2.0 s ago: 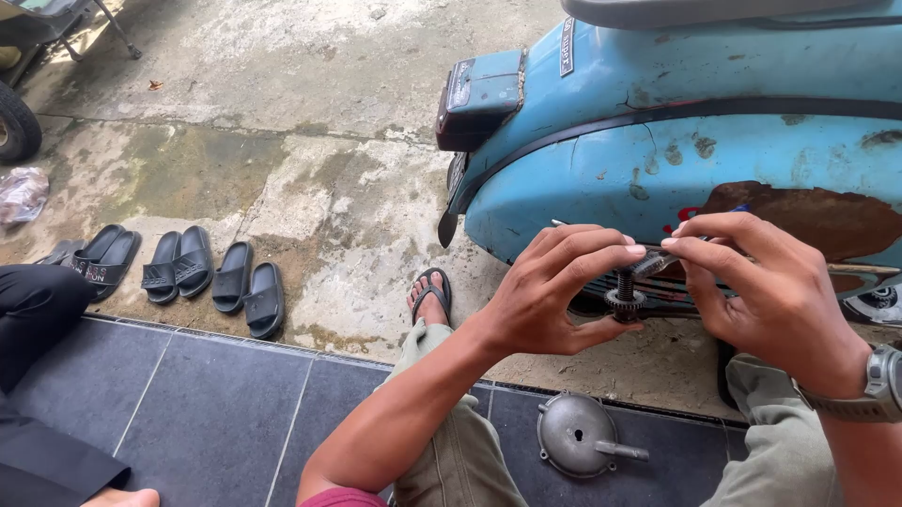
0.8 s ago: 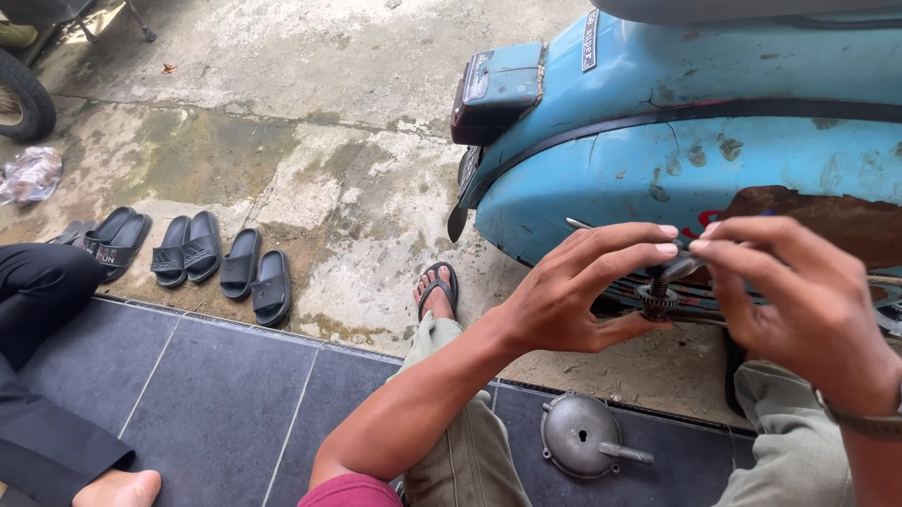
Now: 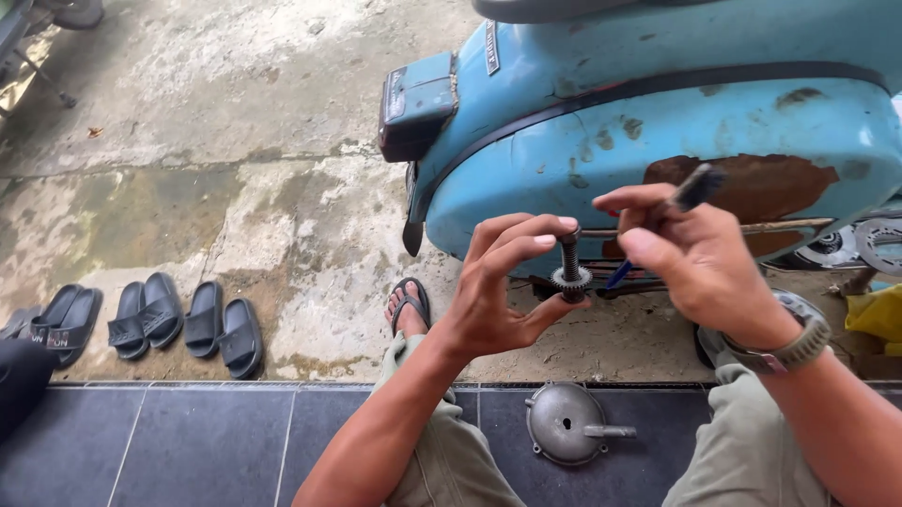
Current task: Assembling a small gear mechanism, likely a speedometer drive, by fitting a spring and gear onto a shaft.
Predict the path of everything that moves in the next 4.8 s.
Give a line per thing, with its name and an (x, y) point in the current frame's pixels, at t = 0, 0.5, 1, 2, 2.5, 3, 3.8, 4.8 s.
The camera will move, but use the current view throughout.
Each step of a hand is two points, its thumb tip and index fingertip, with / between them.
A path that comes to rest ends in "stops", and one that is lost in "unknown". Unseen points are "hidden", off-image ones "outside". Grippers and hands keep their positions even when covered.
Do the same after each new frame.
metal worm shaft with gear: (571, 265) (578, 271) (589, 266) (569, 262) (571, 272) (572, 270) (559, 259) (560, 262)
blue-handled toothbrush: (662, 218) (638, 214) (651, 212) (628, 220) (614, 226) (621, 219) stops
left hand: (586, 298)/(548, 242) (593, 299)/(560, 246) (605, 292)/(581, 230) (594, 296)/(555, 224) (594, 301)/(559, 229) (596, 302)/(561, 232) (583, 285)/(553, 219) (585, 293)/(557, 219)
right hand: (626, 233)/(600, 205) (590, 250)/(576, 233) (596, 256)/(586, 231) (646, 215)/(618, 162) (621, 229)/(584, 201) (633, 221)/(598, 191) (643, 221)/(617, 188) (644, 212)/(617, 185)

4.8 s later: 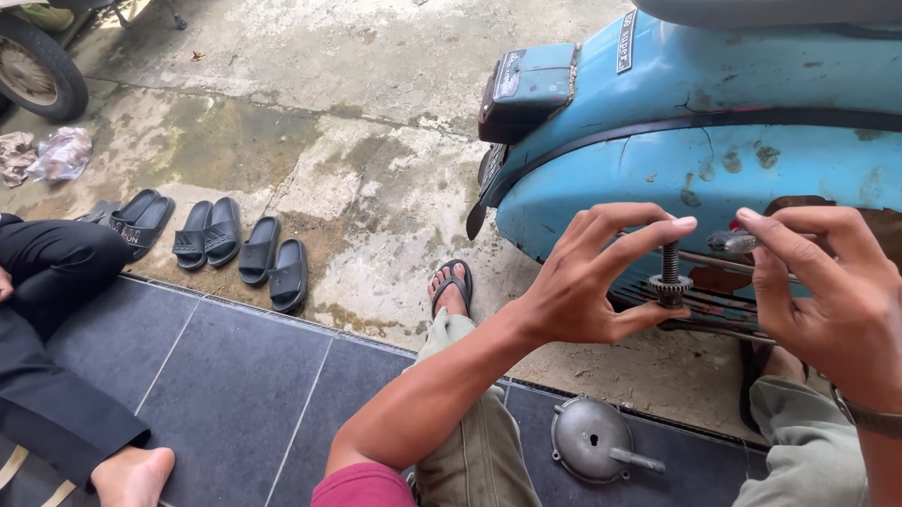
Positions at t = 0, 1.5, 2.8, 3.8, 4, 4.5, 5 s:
metal worm shaft with gear: (669, 270) (690, 295) (679, 284) (679, 273) (684, 279) (687, 283) (664, 257)
blue-handled toothbrush: (741, 242) (765, 264) (756, 238) (753, 246) (737, 256) (758, 236) (740, 245)
left hand: (685, 309)/(684, 225) (699, 327)/(702, 264) (693, 334)/(688, 233) (693, 317)/(679, 237) (699, 333)/(686, 242) (701, 337)/(686, 244) (680, 298)/(660, 224)
right hand: (766, 244)/(746, 209) (717, 278)/(704, 251) (780, 244)/(765, 205) (768, 244)/(760, 235) (742, 270)/(733, 260) (764, 247)/(753, 237) (748, 259)/(741, 246)

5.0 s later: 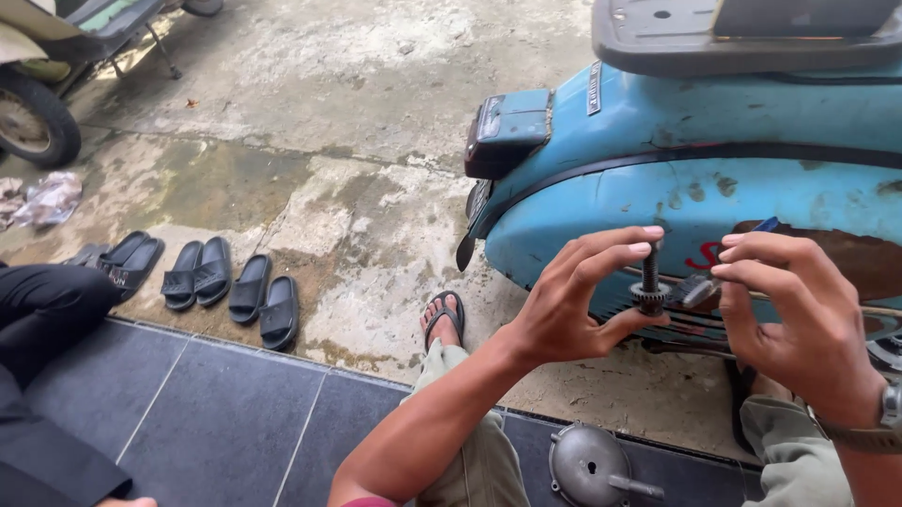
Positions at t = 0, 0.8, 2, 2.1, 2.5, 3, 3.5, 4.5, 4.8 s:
metal worm shaft with gear: (650, 280) (642, 274) (704, 307) (704, 306) (695, 301) (701, 307) (684, 299) (696, 306) (693, 310)
blue-handled toothbrush: (720, 269) (819, 249) (746, 285) (757, 276) (740, 274) (757, 281) (734, 280) stops
left hand: (667, 320)/(644, 250) (646, 296)/(655, 268) (707, 346)/(705, 285) (704, 349)/(701, 288) (699, 344)/(698, 279) (706, 347)/(715, 287) (684, 326)/(695, 281) (700, 347)/(705, 287) (697, 348)/(705, 289)
right hand: (729, 282)/(721, 270) (811, 263)/(777, 257) (758, 296)/(749, 284) (772, 278)/(767, 268) (748, 281)/(746, 266) (773, 284)/(769, 269) (751, 286)/(744, 271) (757, 284)/(752, 268) (757, 283)/(745, 275)

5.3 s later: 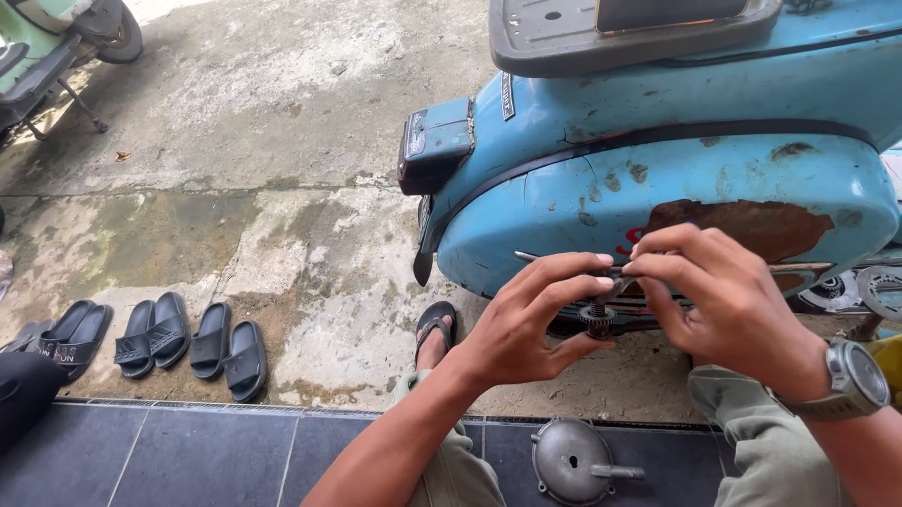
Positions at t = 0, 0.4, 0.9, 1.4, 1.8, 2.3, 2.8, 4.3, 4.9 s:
metal worm shaft with gear: (598, 307) (599, 307) (609, 309) (609, 306) (609, 307) (604, 303) (586, 295) (570, 279) (568, 276)
blue-handled toothbrush: (630, 275) (633, 270) (663, 280) (661, 276) (659, 274) (657, 275) (641, 280) (635, 241) (635, 243)
left hand: (611, 340)/(605, 284) (619, 346)/(601, 285) (624, 331)/(619, 296) (622, 328)/(613, 286) (619, 335)/(603, 286) (615, 329)/(597, 284) (597, 327)/(574, 276) (578, 309)/(570, 286) (571, 307)/(578, 297)
right hand: (643, 278)/(633, 268) (650, 269)/(640, 260) (614, 300)/(611, 289) (614, 296)/(611, 294) (619, 301)/(609, 287) (619, 296)/(602, 277) (654, 274)/(620, 232) (650, 251)/(629, 219) (653, 257)/(633, 226)

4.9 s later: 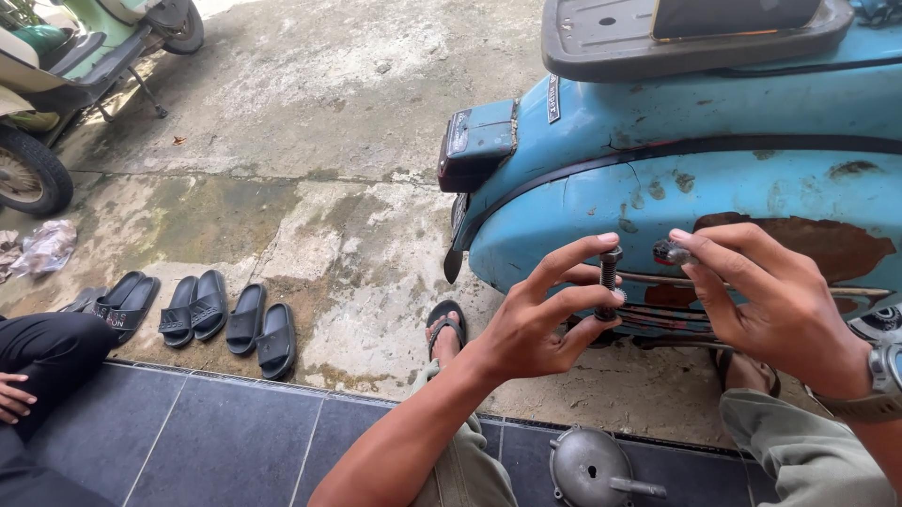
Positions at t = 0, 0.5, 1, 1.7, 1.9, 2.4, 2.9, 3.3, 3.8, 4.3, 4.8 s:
metal worm shaft with gear: (607, 280) (608, 285) (610, 290) (607, 289) (610, 289) (618, 294) (625, 296) (624, 300) stops
blue-handled toothbrush: (678, 253) (674, 258) (670, 262) (671, 266) (665, 272) (676, 258) (677, 267) (673, 271) (688, 253) (673, 267) (677, 261)
left hand: (608, 312)/(616, 302) (612, 318)/(613, 304) (609, 317)/(606, 307) (602, 313)/(607, 311) (613, 317)/(601, 306) (617, 324)/(605, 315) (623, 325)/(615, 318) (621, 325)/(615, 323) (616, 324)/(613, 327) stops
right hand: (695, 269)/(677, 236) (698, 268)/(677, 244) (693, 268)/(673, 247) (693, 275)/(670, 247) (685, 281)/(658, 255) (697, 272)/(667, 252) (694, 281)/(662, 261) (688, 283)/(660, 266) (705, 266)/(670, 253) (690, 277)/(658, 264) (694, 271)/(661, 259)

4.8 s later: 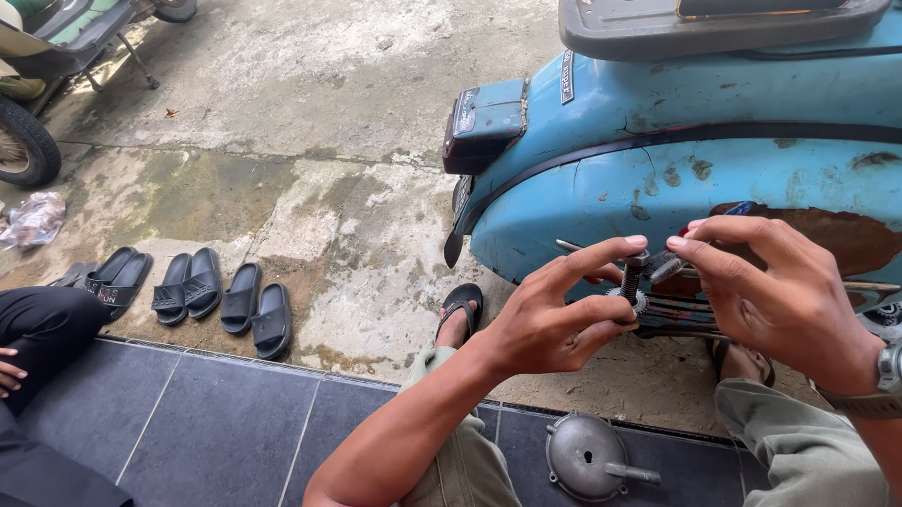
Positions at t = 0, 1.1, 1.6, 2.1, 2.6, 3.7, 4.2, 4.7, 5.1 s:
metal worm shaft with gear: (630, 286) (631, 285) (636, 284) (633, 283) (624, 281) (634, 278) (634, 282) (631, 282) (618, 272)
blue-handled toothbrush: (691, 248) (690, 256) (703, 243) (694, 251) (689, 248) (701, 239) (682, 257) (696, 246) (716, 288)
left hand: (623, 312)/(626, 318) (623, 310)/(638, 311) (625, 307)/(632, 316) (622, 302)/(635, 309) (616, 299)/(624, 303) (624, 304)/(628, 309) (622, 302)/(630, 302) (622, 303)/(625, 303) (614, 289)/(616, 290)
right hand: (708, 258)/(675, 245) (704, 272)/(672, 252) (715, 255)/(685, 241) (705, 264)/(678, 246) (698, 264)/(671, 248) (715, 246)/(684, 235) (694, 263)/(669, 249) (707, 262)/(679, 247) (702, 280)/(688, 270)

